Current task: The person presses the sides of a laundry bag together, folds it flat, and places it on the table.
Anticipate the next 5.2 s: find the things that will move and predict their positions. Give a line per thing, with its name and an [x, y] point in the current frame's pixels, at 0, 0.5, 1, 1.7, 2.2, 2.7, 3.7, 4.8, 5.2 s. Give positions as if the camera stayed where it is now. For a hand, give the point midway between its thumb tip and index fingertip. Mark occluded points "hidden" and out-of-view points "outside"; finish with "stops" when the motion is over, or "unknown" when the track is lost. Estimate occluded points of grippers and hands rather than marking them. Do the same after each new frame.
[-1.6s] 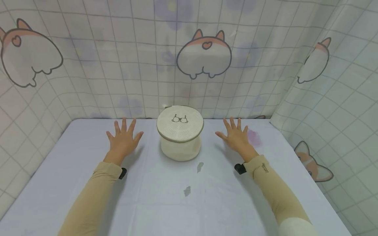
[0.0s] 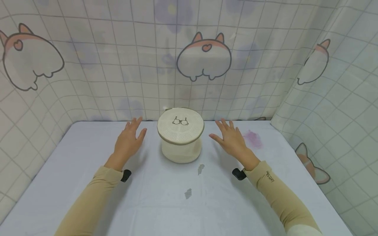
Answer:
left hand: [145, 123] [148, 121] [151, 120] [153, 119] [156, 120] [158, 120] [160, 124] stops
right hand: [212, 127] [210, 126] [207, 123] [204, 122] [202, 121] [201, 122] [199, 124] stops

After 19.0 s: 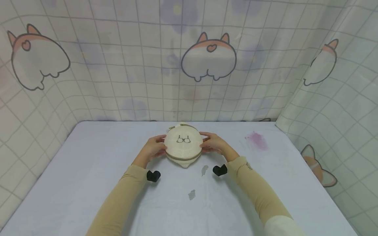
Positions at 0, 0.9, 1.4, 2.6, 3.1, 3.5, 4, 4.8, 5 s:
left hand: [167, 141] [166, 142] [167, 142] [167, 141] [168, 139] [173, 138] [174, 137] [180, 141] [180, 143]
right hand: [199, 139] [199, 140] [199, 140] [199, 139] [199, 137] [197, 136] [191, 138] [187, 142] [187, 143]

